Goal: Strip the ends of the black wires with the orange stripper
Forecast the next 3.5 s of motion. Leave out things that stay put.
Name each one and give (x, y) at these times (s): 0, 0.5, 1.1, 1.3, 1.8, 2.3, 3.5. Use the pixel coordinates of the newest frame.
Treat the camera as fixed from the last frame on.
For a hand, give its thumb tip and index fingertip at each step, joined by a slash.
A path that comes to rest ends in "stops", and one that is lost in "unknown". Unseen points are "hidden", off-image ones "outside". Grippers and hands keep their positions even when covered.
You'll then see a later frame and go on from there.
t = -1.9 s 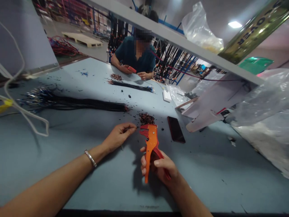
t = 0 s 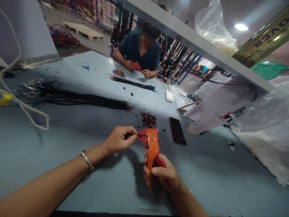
orange wire stripper with red handle: (154, 151) (154, 151) (155, 150) (155, 150) (156, 150) (156, 148) (159, 146)
right hand: (152, 170)/(146, 162) (152, 170)/(148, 164) (152, 169)/(149, 165) (151, 169)/(150, 164) (150, 167)/(152, 168) (153, 164)/(153, 165) (155, 165)/(150, 153)

